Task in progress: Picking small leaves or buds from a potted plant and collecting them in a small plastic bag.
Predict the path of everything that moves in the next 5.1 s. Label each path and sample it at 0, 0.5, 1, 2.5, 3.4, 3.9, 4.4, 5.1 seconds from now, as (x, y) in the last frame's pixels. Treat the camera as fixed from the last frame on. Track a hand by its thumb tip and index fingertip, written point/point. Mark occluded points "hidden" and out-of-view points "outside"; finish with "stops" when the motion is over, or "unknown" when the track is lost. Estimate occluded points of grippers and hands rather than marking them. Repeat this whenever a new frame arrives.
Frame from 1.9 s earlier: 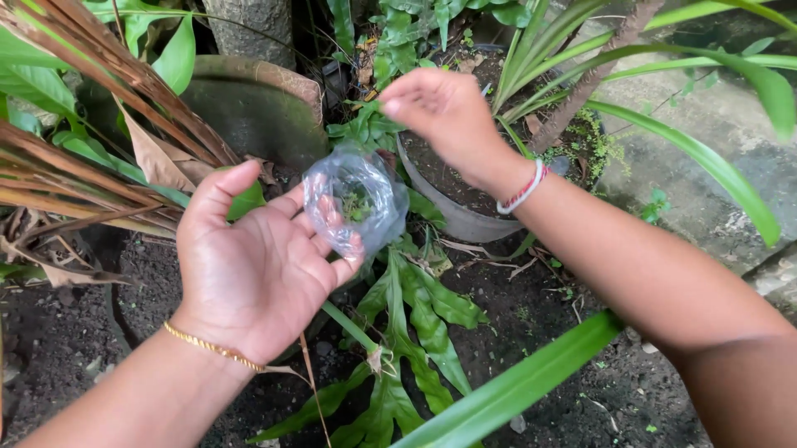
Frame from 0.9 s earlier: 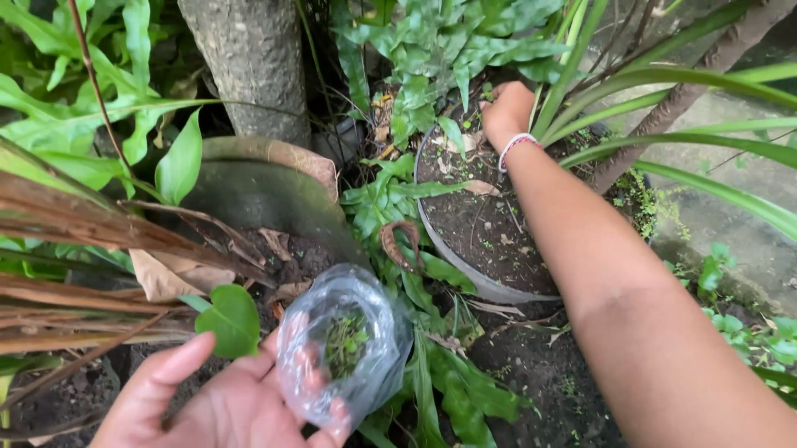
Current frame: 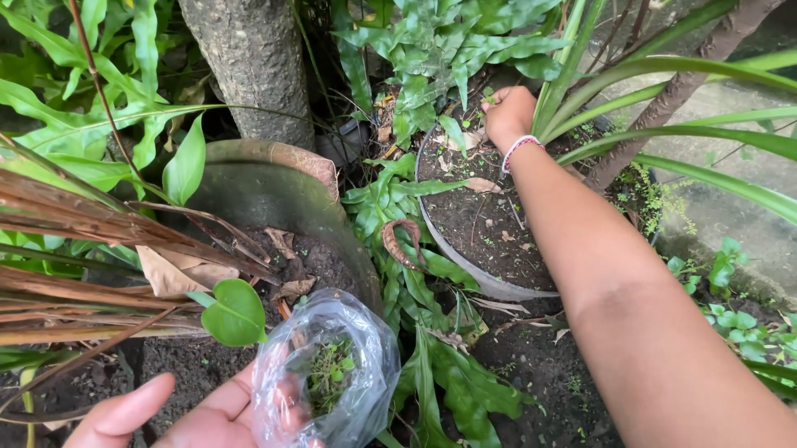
small clear plastic bag: (326, 371) (368, 376) (371, 380) (379, 386) (363, 353) (368, 353) (366, 353) (359, 341)
small green seedling: (489, 97) (484, 73) (366, 356) hidden hidden hidden hidden hidden
left hand: (165, 359)/(318, 328) (215, 353)/(371, 323) (247, 355)/(345, 319) (264, 363)/(354, 335) (255, 334)/(343, 310) (260, 328)/(336, 313) (260, 324)/(339, 307) (255, 318)/(327, 308)
right hand: (478, 103)/(477, 111) (470, 83)/(478, 99) (373, 287)/(370, 278) (472, 180)/(464, 189) (500, 157)/(516, 158) (517, 154)/(508, 144) (479, 122)/(468, 123) (470, 123)/(464, 122)

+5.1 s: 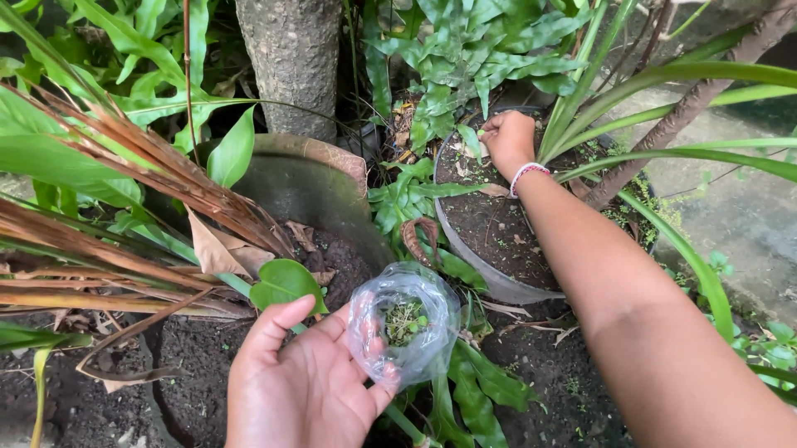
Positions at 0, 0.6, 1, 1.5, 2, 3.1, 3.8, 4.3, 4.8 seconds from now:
small clear plastic bag: (403, 324) (411, 324) (408, 327) (406, 343) (445, 363) (411, 336) (426, 344) (426, 342) (419, 342)
small round-leaved sprout: (481, 132) (482, 126) (483, 120) (409, 328) hidden hidden hidden hidden hidden
crumpled brown dry leaf: (502, 143) (502, 143) (502, 143) (502, 143) (502, 143) (502, 143) (465, 173) (399, 174) (407, 182)
left hand: (311, 298)/(372, 293) (315, 298)/(389, 288) (312, 298)/(371, 296) (333, 313)/(383, 308) (368, 335)/(424, 317) (308, 316)/(382, 293) (326, 314)/(404, 296) (329, 313)/(403, 296) (323, 309)/(384, 309)
right hand: (485, 135)/(480, 134) (487, 128)/(492, 138) (477, 129)/(476, 126) (410, 330)/(389, 328) (459, 338)/(426, 349) (458, 172)/(479, 148) (469, 174)/(455, 181) (400, 182)/(381, 169) (491, 162)/(477, 140)

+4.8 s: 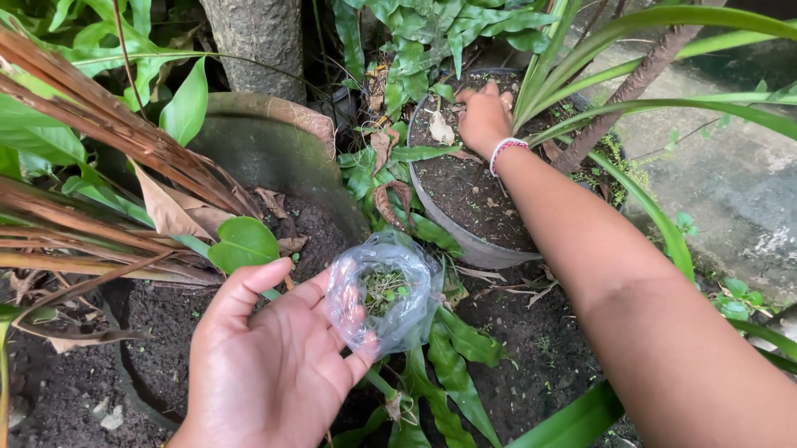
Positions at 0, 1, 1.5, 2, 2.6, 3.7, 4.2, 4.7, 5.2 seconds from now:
small clear plastic bag: (384, 292) (387, 297) (386, 294) (389, 286) (395, 279) (381, 258) (369, 264) (423, 275) (511, 246)
tiny green sprig: hidden hidden (464, 91) (469, 88) (473, 85) (408, 100) (363, 276) (435, 298) hidden
pale beige dry leaf: (441, 128) (432, 128) (376, 124) (371, 162) stops
left hand: (283, 260)/(348, 261) (287, 266)/(368, 253) (295, 262)/(365, 256) (295, 254)/(367, 252) (306, 255)/(375, 250) (294, 231)/(358, 223) (360, 268)/(350, 243) (423, 278)/(398, 261) (501, 235)/(497, 215)
right hand: (467, 123)/(453, 100) (434, 136)/(440, 140) (383, 131)/(391, 142) (443, 97)/(423, 106) (466, 90)/(476, 77) (404, 99)/(407, 100) (373, 266)/(367, 262) (411, 272)/(412, 277) (550, 237)/(518, 239)

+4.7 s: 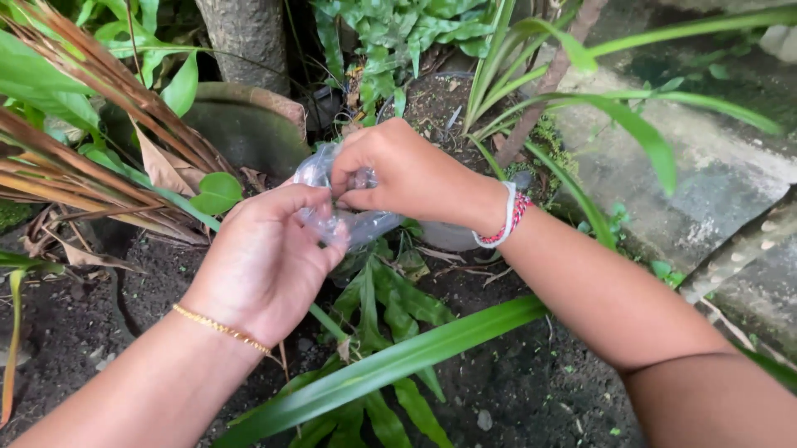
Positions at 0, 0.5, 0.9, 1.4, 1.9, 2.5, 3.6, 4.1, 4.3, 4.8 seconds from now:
small clear plastic bag: (342, 199) (388, 168) (410, 189) (389, 218) (369, 220) (348, 200) (329, 167) (326, 173) (326, 178) (333, 186)
left hand: (335, 194)/(319, 182) (374, 155)/(383, 150) (401, 174)/(409, 183) (374, 194)/(381, 196) (351, 195)/(360, 200) (321, 173)/(342, 184) (299, 139)/(325, 156) (300, 148)/(322, 159) (299, 154)/(324, 164) (297, 161)/(321, 172)
right hand: (340, 203)/(339, 204) (409, 160)/(391, 162) (424, 175)/(419, 181) (424, 146)/(407, 154) (428, 129)/(422, 127) (407, 133)/(409, 122) (380, 116)/(377, 116) (341, 172)/(333, 171) (332, 176)/(332, 176) (416, 121)/(415, 121)

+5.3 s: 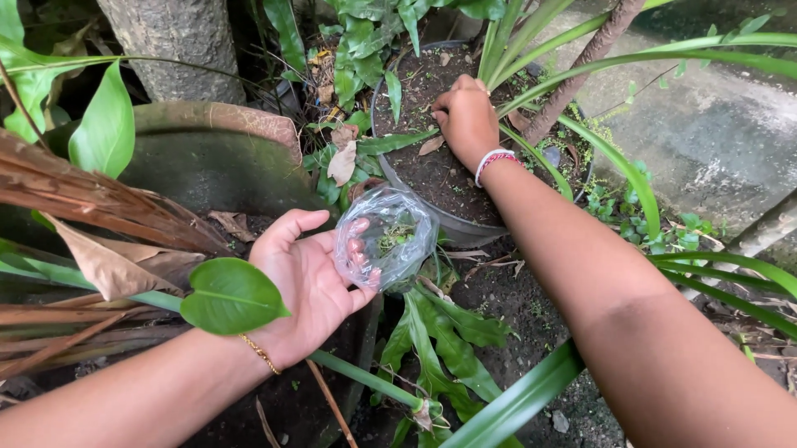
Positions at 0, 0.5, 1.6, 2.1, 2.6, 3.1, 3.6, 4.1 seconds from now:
small clear plastic bag: (386, 239) (391, 239) (622, 233) (680, 240) (670, 261) (655, 263) (640, 281) (616, 277)
plant with long strap-like green leaves: (508, 50) (508, 50) (508, 50) (508, 50) (535, 59) (546, 63) (543, 64) (547, 34)
left hand: (325, 216)/(367, 222) (327, 214)/(373, 220) (591, 177)/(589, 204) (648, 203)/(654, 217) (636, 228)/(642, 241) (623, 229)/(628, 246) (629, 234)/(617, 251) (606, 254)/(600, 252)
right hand: (436, 114)/(435, 111) (438, 111)/(434, 115) (616, 159)/(607, 175) (577, 86)/(593, 65) (589, 77)/(619, 65) (582, 111)/(610, 80) (508, 169)/(532, 142) (490, 120)/(550, 81)

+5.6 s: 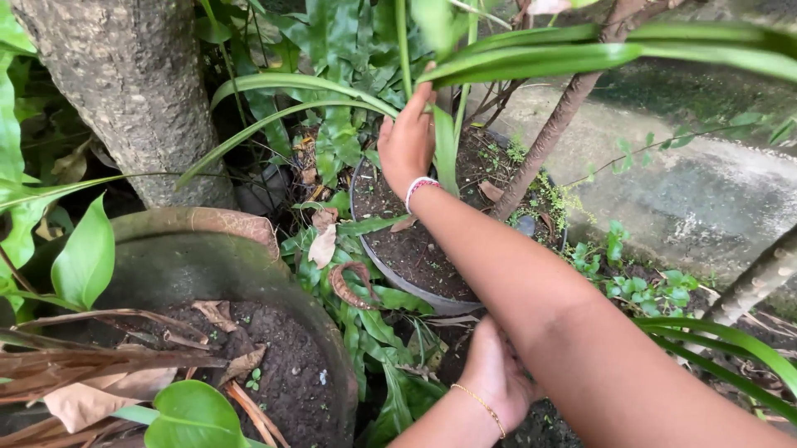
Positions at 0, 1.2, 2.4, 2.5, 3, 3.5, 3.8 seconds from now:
small clear plastic bag: hidden hidden (603, 309) (593, 286) (574, 251) (537, 285) (524, 252)
plant with long strap-like green leaves: (438, 112) (374, 152) (409, 148) stops
left hand: (511, 312)/(529, 324) (537, 334)/(542, 337) (592, 294)/(589, 287) (578, 269)/(578, 262) (541, 242)/(550, 241) (494, 267)/(510, 265) (486, 233)/(494, 235)
right hand: (393, 119)/(433, 72) (341, 191)/(258, 155) (592, 260)/(577, 273) (596, 279)/(582, 280) (571, 211)/(566, 220) (539, 262)/(554, 271) (555, 216)/(549, 219)

